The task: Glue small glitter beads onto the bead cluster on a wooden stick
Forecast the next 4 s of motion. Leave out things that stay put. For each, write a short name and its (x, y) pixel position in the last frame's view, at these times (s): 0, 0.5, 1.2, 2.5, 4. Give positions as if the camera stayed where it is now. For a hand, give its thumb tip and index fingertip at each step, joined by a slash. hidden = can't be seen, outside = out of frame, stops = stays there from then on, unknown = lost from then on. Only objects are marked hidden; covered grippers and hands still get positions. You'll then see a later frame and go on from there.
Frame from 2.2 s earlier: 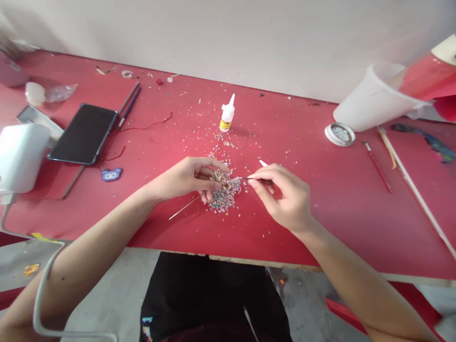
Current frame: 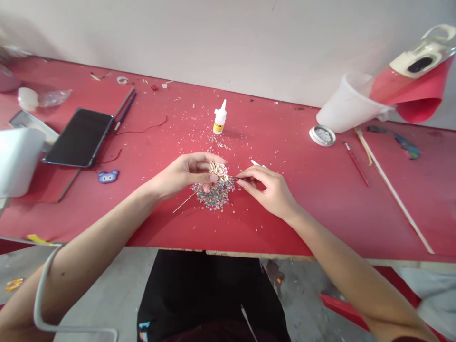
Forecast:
small thin bead-picking tool: (240, 179) (242, 184) (237, 187) (243, 186) (241, 183)
left hand: (218, 178)/(224, 165) (217, 174)/(221, 161) (227, 186)/(224, 187) (219, 174)/(214, 179) (216, 176)/(216, 179)
right hand: (240, 183)/(238, 181) (244, 187)/(239, 187) (237, 192)/(232, 188) (244, 186)/(239, 187) (244, 185)/(243, 186)

